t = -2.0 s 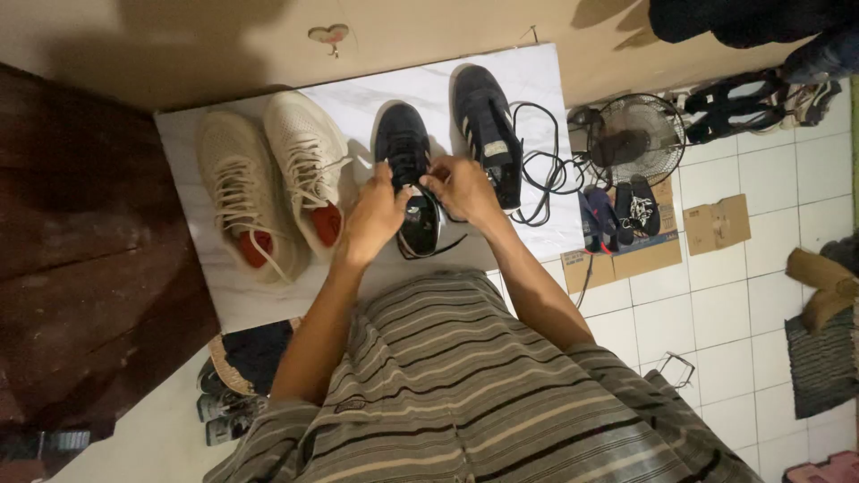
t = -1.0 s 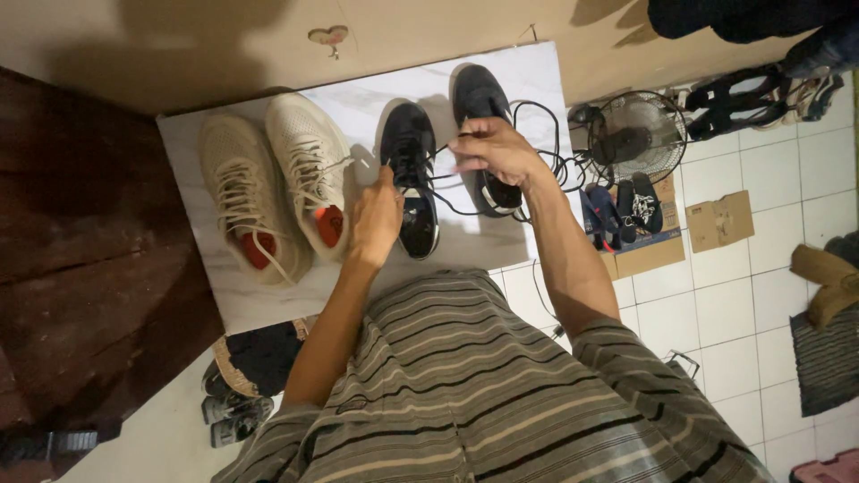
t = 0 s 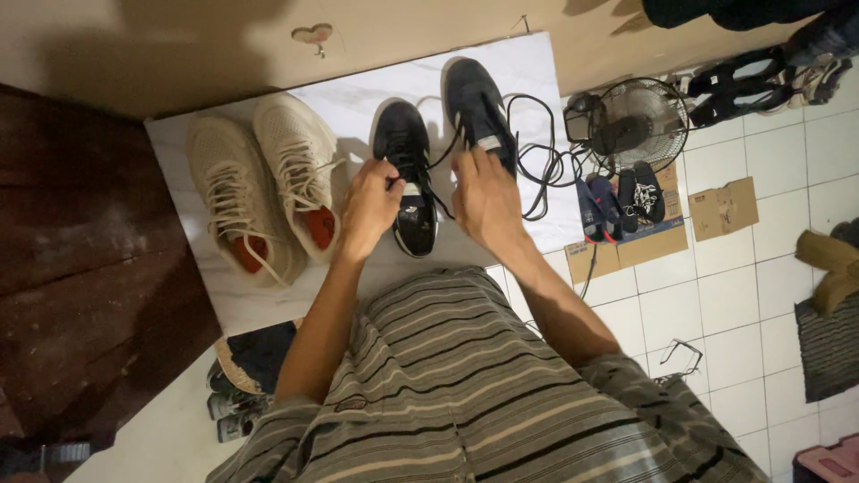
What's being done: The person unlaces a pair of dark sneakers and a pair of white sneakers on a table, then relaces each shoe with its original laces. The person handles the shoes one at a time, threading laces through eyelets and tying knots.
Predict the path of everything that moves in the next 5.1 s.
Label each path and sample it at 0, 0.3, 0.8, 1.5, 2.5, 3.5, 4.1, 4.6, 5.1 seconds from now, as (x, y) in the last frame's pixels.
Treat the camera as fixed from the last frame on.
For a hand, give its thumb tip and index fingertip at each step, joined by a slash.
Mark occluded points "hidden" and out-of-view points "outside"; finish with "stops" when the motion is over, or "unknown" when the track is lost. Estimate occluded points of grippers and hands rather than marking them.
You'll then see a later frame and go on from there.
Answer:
black shoelace: (424, 164) (424, 163) (423, 163) (417, 162) (421, 154) (410, 144) (406, 154) (414, 150) (415, 161)
left hand: (400, 180)/(393, 175) (389, 173)/(387, 165) (397, 175)/(385, 174) (398, 168)/(388, 179) (395, 161)/(391, 162) (406, 182)/(386, 155) (404, 189)/(386, 171) (402, 207)/(402, 192) (408, 388)/(417, 358)
right hand: (458, 183)/(460, 161) (423, 218)/(453, 226) (428, 215)/(448, 225) (431, 212)/(449, 224) (432, 207)/(447, 219) (435, 177)/(443, 163) (425, 164)/(428, 156) (429, 163)/(433, 154) (430, 169)/(433, 153)

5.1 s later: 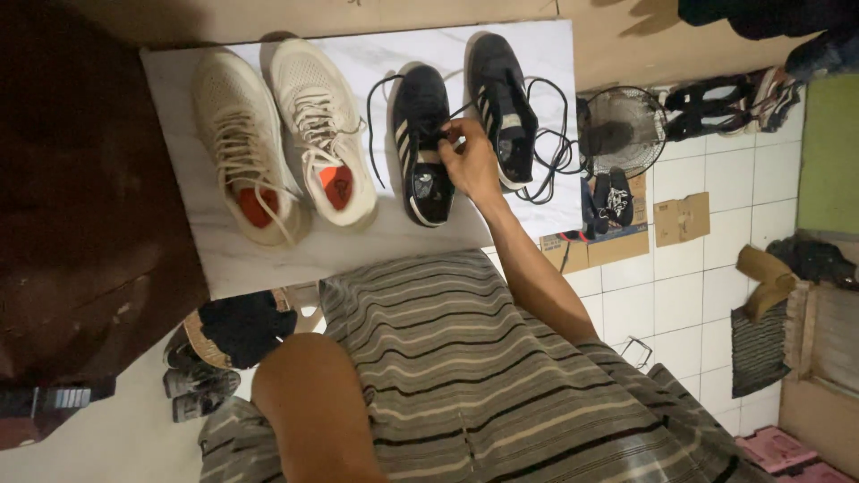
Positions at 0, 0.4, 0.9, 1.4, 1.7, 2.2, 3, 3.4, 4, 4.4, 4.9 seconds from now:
dark sneaker with white stripes: (423, 144) (428, 141) (428, 138) (439, 144) (440, 146) (440, 150) (436, 152) stops
black shoelace: (428, 129) (435, 125) (436, 125) (450, 116) (452, 122) (455, 126) (465, 132) (456, 133) (467, 133) (468, 134) (481, 118)
left hand: (446, 349)/(456, 319) (465, 349)/(468, 310) (447, 157)/(418, 127) (417, 172)/(418, 130) (433, 167)/(419, 135) (424, 172)/(414, 148) (424, 175)/(411, 155) (424, 174)/(411, 159) (425, 172)/(412, 161) (424, 174)/(411, 158) (416, 146)/(406, 139)
right hand: (444, 140)/(449, 123) (446, 141)/(452, 129) (450, 141)/(451, 137) (477, 133)/(469, 120) (469, 137)/(469, 129) (493, 130)/(487, 110) (508, 115)/(514, 113) (461, 145)/(465, 151) (497, 134)/(498, 128) (515, 134)/(510, 127) (532, 137)/(558, 108)

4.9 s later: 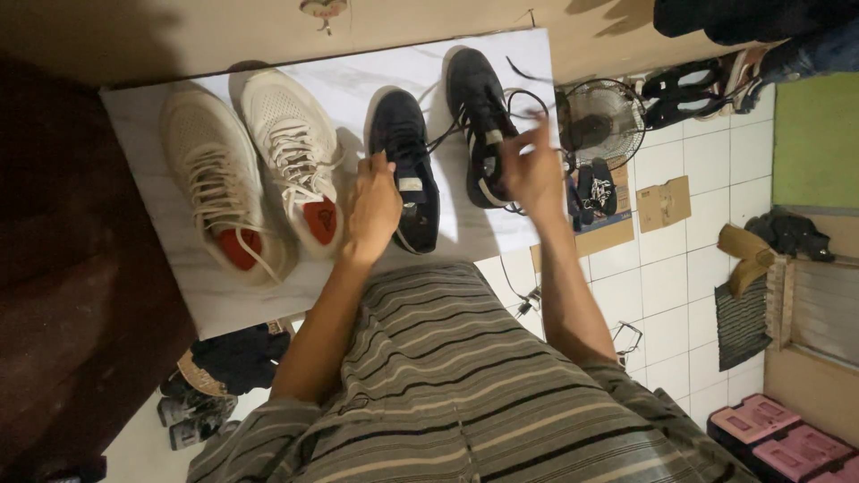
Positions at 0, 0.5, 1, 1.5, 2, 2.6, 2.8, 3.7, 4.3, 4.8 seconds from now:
black shoelace: (454, 130) (440, 138) (434, 139) (428, 138) (432, 142) (431, 142) (417, 141) (410, 140) (422, 144) (397, 137)
left hand: (392, 164)/(383, 158) (380, 165)/(384, 150) (398, 162)/(392, 163) (380, 137)/(374, 126) (395, 157)/(390, 159) (400, 155)/(391, 152) (355, 132)/(359, 112) (346, 105)/(338, 101) (402, 158)/(393, 151) (305, 126)/(283, 68)
right hand: (505, 144)/(527, 114) (442, 195)/(446, 182) (437, 193)/(446, 178) (444, 192)/(451, 175) stops

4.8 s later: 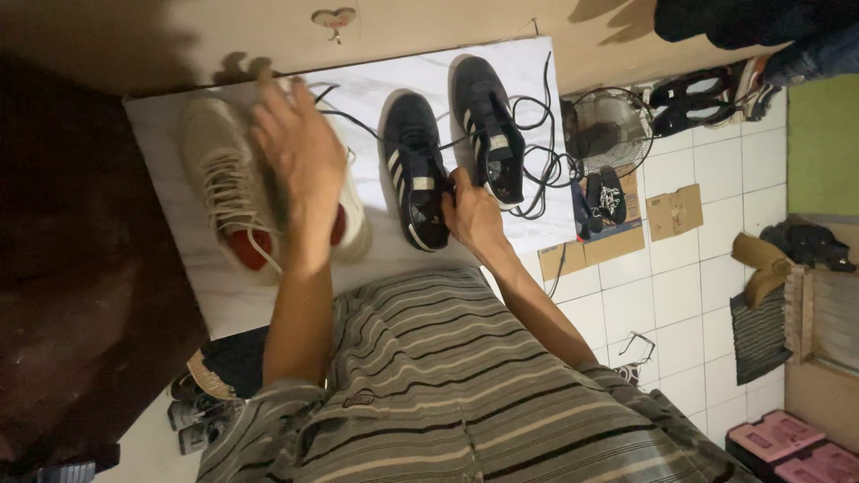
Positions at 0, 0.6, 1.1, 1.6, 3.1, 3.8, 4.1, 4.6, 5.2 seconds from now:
black shoelace: (400, 142) (402, 145) (410, 148) (419, 151) (431, 151) (439, 146) (459, 141) (445, 146) (495, 132)
left hand: (310, 133)/(290, 77) (414, 191)/(396, 161) (410, 197)/(398, 164) (412, 199)/(397, 163) (415, 203)/(404, 167) (411, 202)/(395, 170) stops
right hand: (445, 194)/(454, 177) (437, 153)/(437, 145) (443, 154)/(443, 146) (450, 167)/(446, 155) (463, 169)/(453, 148) (467, 168)/(462, 154) (525, 126)/(523, 110) (452, 172)/(447, 160) (602, 125)/(607, 111)

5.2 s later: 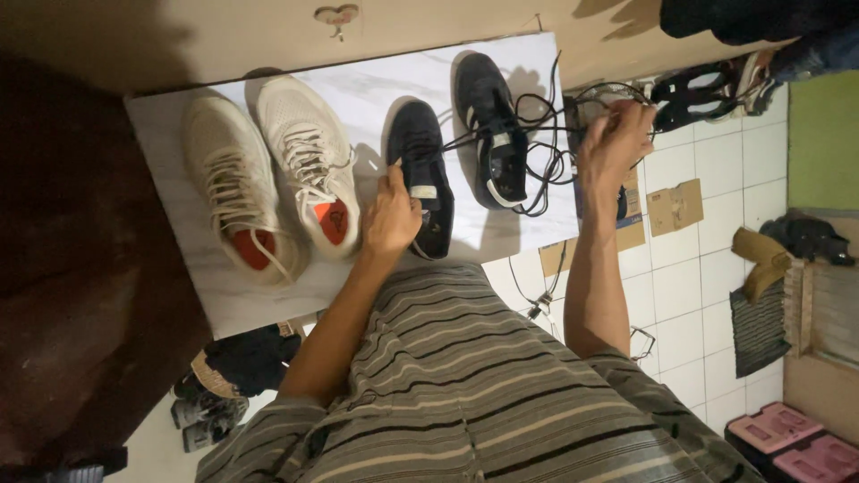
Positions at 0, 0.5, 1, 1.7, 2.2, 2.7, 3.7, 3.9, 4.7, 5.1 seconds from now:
black shoelace: (497, 130) (458, 140) (455, 144) (448, 144) (433, 146) (438, 144) (430, 146) (388, 146) (373, 147) (349, 138)
left hand: (413, 200)/(393, 164) (407, 166)/(402, 162) (391, 158)/(394, 146) (389, 147)/(382, 134) (370, 152)/(365, 125) (403, 158)/(393, 158) (380, 177)/(389, 164) (325, 142)/(316, 120) (352, 149)/(347, 122) (388, 171)/(378, 149)
right hand: (605, 123)/(609, 109) (446, 212)/(457, 184) (450, 209)/(457, 192) (451, 206)/(457, 189) (451, 208)/(455, 189) (449, 205)/(453, 185) (451, 206)/(456, 184) (453, 205)/(458, 184) (449, 207)/(456, 189) (453, 168)/(450, 166)

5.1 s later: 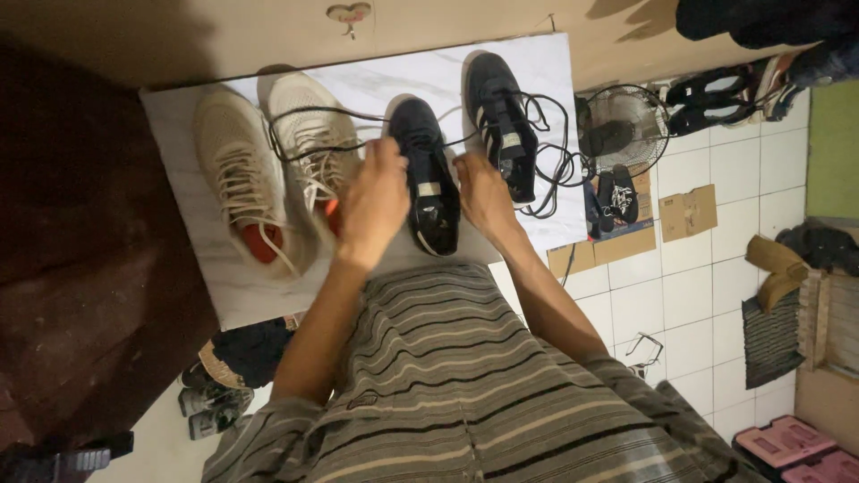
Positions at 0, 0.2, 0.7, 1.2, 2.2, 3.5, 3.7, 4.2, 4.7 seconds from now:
black shoelace: (357, 134) (356, 134) (358, 137) (361, 135) (375, 135) (431, 141) (460, 134) (453, 135) (522, 119)
left hand: (395, 167)/(385, 146) (428, 186)/(402, 169) (408, 201)/(400, 166) (411, 194)/(399, 165) stops
right hand: (460, 165)/(458, 163) (441, 152)/(441, 142) (451, 145)/(445, 136) (447, 159)/(443, 148) (461, 146)/(457, 130) (471, 157)/(461, 147) (521, 111)/(522, 99) (472, 164)/(458, 150) (629, 77)/(631, 77)

